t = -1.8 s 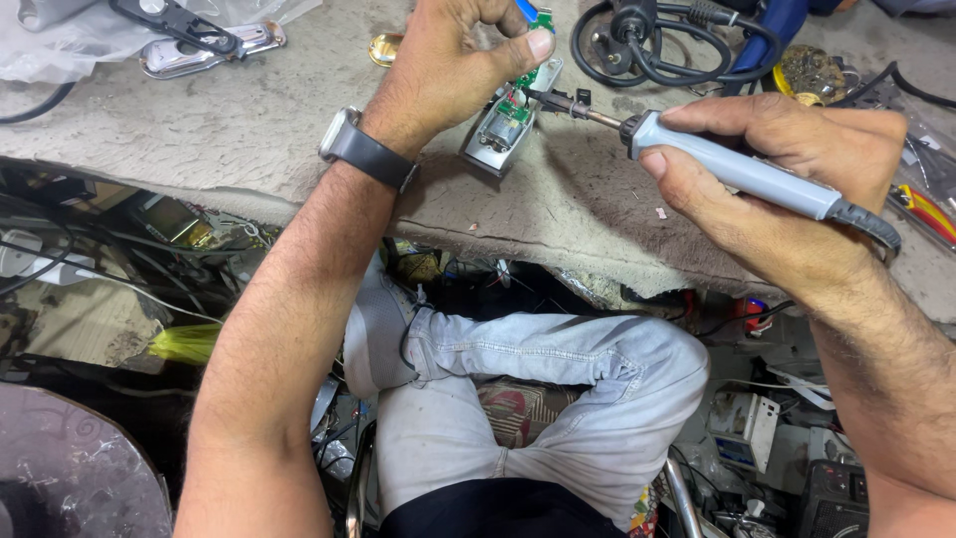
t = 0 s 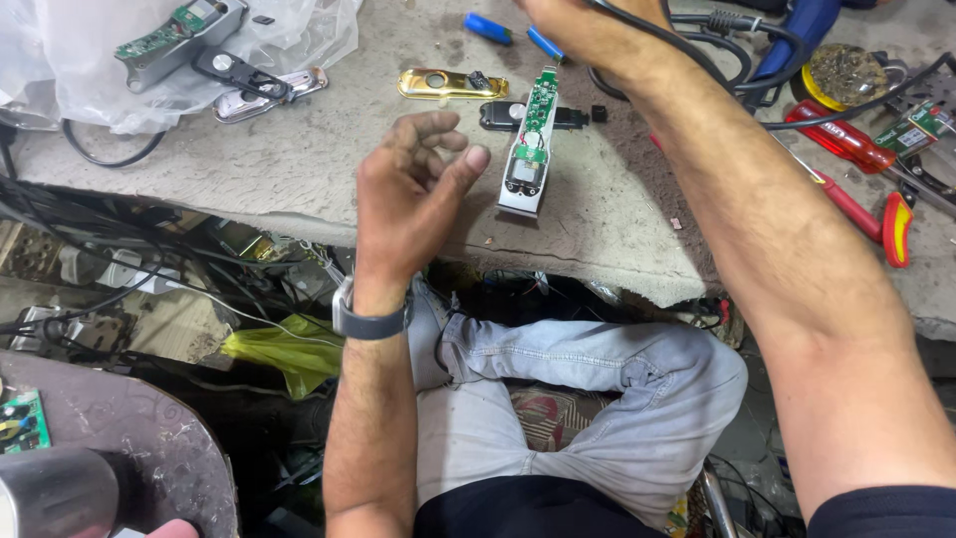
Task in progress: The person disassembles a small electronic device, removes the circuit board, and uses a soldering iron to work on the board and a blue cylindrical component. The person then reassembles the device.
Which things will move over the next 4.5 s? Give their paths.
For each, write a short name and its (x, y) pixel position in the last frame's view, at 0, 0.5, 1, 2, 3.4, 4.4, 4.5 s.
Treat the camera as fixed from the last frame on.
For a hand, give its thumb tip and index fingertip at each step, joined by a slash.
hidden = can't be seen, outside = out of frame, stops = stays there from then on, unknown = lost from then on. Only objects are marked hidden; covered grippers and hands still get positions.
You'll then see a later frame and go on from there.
silver trimmer body: (529, 152) (495, 162) (462, 180) (503, 165) (529, 185) stops
narrow green circuit board: (539, 102) (496, 102) (506, 112) (525, 132) (506, 117) (525, 143) (525, 143)
blue cylindrical battery: hidden (553, 51) (553, 51) (525, 24) (581, 108) (534, 122) (560, 127)
left hand: (482, 154)/(456, 119) (512, 225)/(444, 120) (457, 223)/(416, 128) (494, 206)/(463, 78) (520, 141)/(518, 96) (515, 151)/(477, 58) (516, 147)/(480, 70)

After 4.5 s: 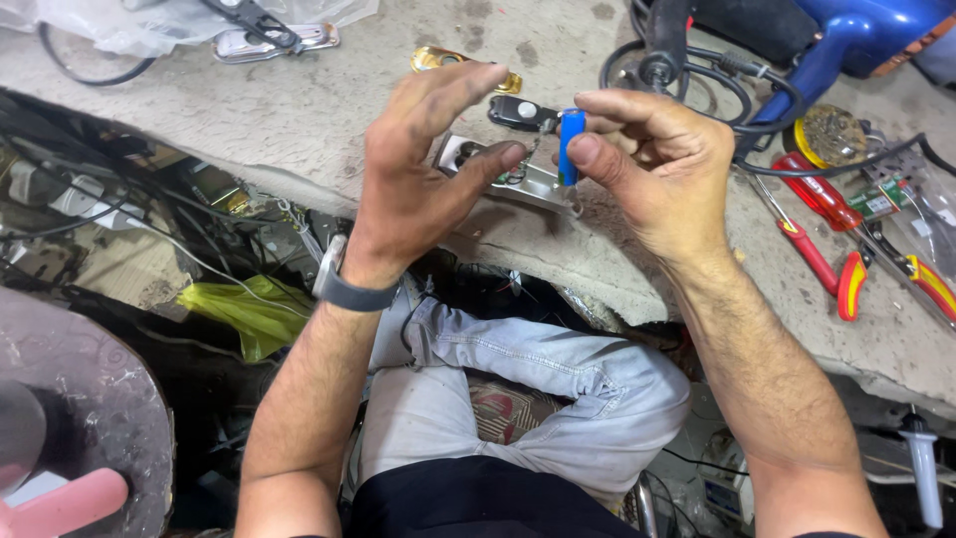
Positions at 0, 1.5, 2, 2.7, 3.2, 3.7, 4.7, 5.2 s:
narrow green circuit board: (530, 149) (530, 149) (530, 149) (498, 135) (503, 133) (512, 140) (553, 107) (556, 132)
blue cylindrical battery: (571, 145) (618, 271) (624, 227) (544, 147) (539, 142) (544, 147) (615, 72) (608, 59)
left hand: (522, 153)/(501, 74) (580, 247)/(585, 227) (540, 185)/(521, 109) (508, 167)/(501, 107) (512, 165)/(510, 114) (528, 185)/(517, 119) (547, 137)/(543, 111) (536, 101)/(538, 93)
right hand: (573, 149)/(582, 104) (607, 254)/(611, 220) (601, 204)/(617, 172) (523, 152)/(536, 122) (524, 150)/(538, 120) (530, 153)/(543, 127) (617, 69)/(609, 45) (615, 69)/(609, 43)

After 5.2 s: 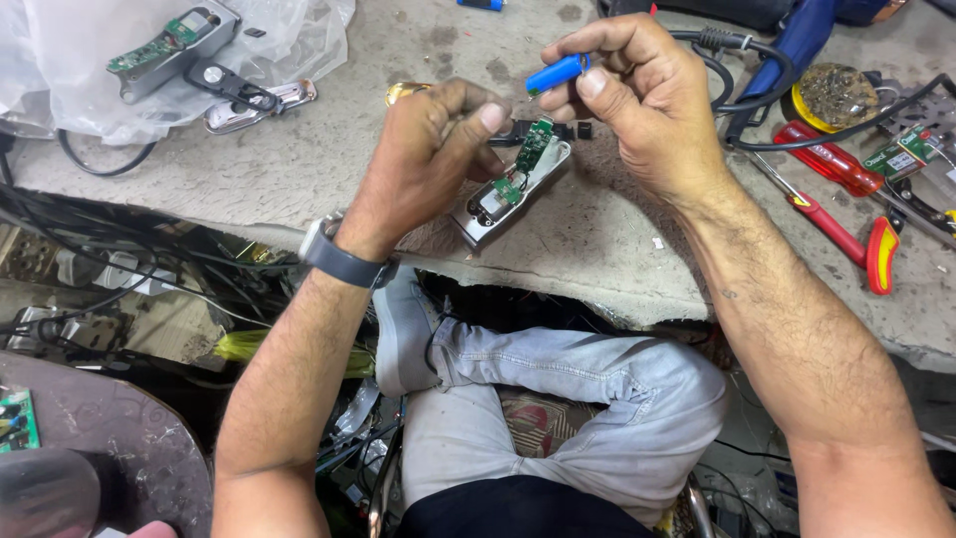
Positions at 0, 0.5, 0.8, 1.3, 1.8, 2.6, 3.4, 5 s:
silver trimmer body: (514, 190) (514, 190) (514, 190) (514, 190) (514, 190) (526, 198) (586, 194) (607, 220)
narrow green circuit board: (533, 145) (534, 141) (532, 144) (541, 152) (546, 142) (503, 128) (556, 121) (583, 147)
blue cylindrical battery: (556, 73) (551, 86) (541, 105) (537, 128) (531, 128) (473, 131) (530, 118) (563, 142)
left hand: (506, 118)/(509, 110) (529, 128)/(531, 103) (517, 143)/(509, 106) (538, 177)/(533, 154) (535, 167)/(531, 150) (513, 146)/(491, 136) (560, 155)/(542, 145) (582, 177)/(575, 159)
right hand: (580, 73)/(570, 48) (577, 74)/(568, 51) (560, 105)/(542, 83) (558, 130)/(543, 111) (617, 155)/(626, 112) (512, 276)/(549, 191) (589, 216)/(614, 149) outside

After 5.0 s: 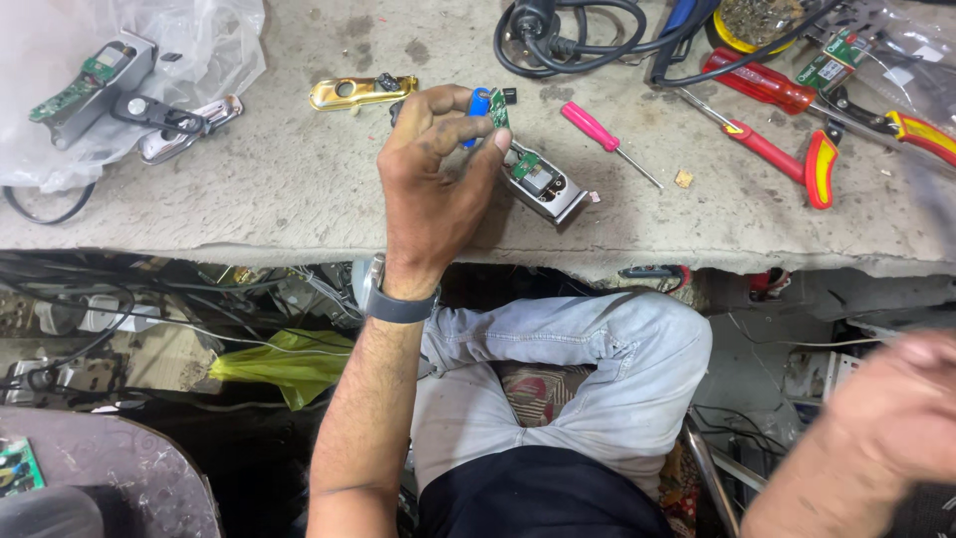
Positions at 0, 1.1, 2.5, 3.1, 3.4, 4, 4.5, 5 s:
grey-handled soldering iron: hidden (653, 212) (633, 219) (634, 220) (636, 222) (647, 221) (670, 200) (641, 214)
right hand: (942, 354)/(945, 325) (660, 238)/(680, 216) (630, 254)/(655, 216) (630, 251)/(656, 215) (631, 251)/(656, 216) (651, 256)/(672, 214) (702, 237)/(703, 193) (645, 255)/(669, 210)

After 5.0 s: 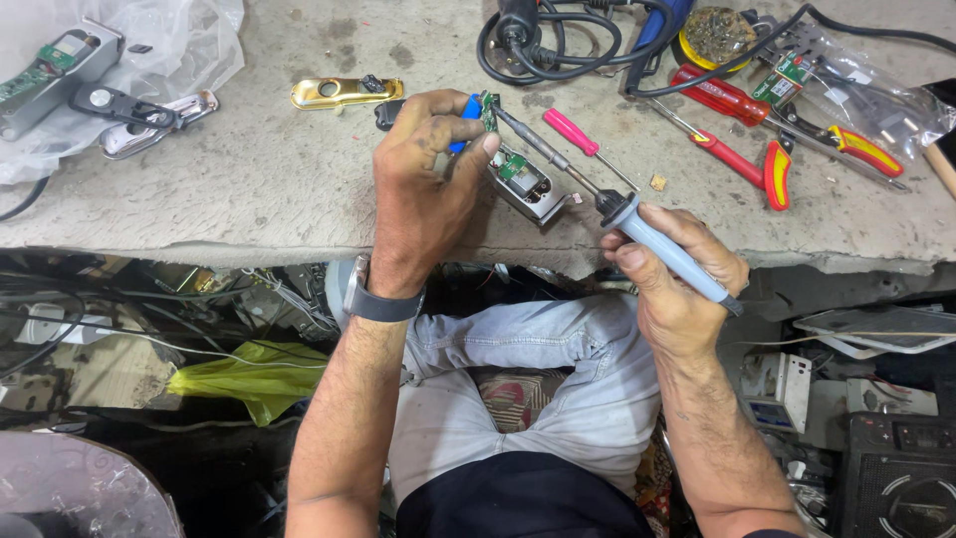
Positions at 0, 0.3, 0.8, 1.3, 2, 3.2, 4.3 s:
grey-handled soldering iron: (623, 214) (625, 216) (622, 219) (634, 225) (665, 215) (750, 125) (604, 28)
narrow green circuit board: (490, 112) (490, 113) (491, 112) (505, 119) (514, 118) (521, 142) (537, 121)
blue cylindrical battery: (469, 114) (470, 114) (472, 115) (486, 112) (492, 128) (440, 150) (517, 140)
left hand: (495, 140)/(483, 127) (496, 139)/(487, 128) (498, 141)/(488, 127) (475, 155)/(494, 128) (499, 137)/(493, 95) (457, 162)/(419, 106) (537, 148)/(516, 109)
right hand: (627, 252)/(649, 210) (630, 252)/(648, 209) (621, 256)/(645, 216) (640, 265)/(659, 222) (691, 258)/(698, 214) (718, 152)/(753, 107) (545, 123)/(615, 5)

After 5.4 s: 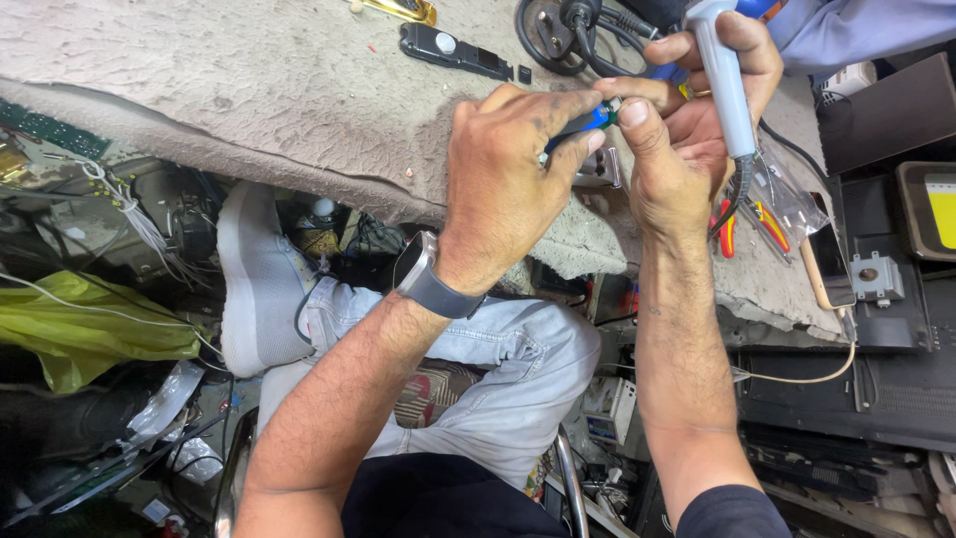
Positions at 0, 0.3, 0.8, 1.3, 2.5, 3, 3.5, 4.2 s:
grey-handled soldering iron: (717, 52) (717, 49) (721, 49) (758, 95) (665, 254) (657, 252) (667, 257) (682, 225)
narrow green circuit board: (611, 114) (611, 111) (613, 112) (599, 115) (490, 142) (496, 142) (498, 144) (600, 123)
blue cylindrical battery: (583, 126) (593, 117) (601, 118) (586, 125) (493, 132) (501, 134) (502, 135) (592, 126)
left hand: (602, 141)/(596, 101) (602, 137)/(595, 100) (606, 140)/(602, 97) (592, 147)/(590, 99) (501, 156)/(497, 107) (507, 157)/(507, 112) (507, 159)/(510, 115) (594, 143)/(603, 101)
right hand: (622, 103)/(728, 21) (620, 100)/(724, 22) (619, 109)/(731, 23) (730, 138)/(769, 88) (674, 271)/(674, 246) (670, 269)/(664, 250) (684, 272)/(674, 247) (723, 250)/(699, 232)

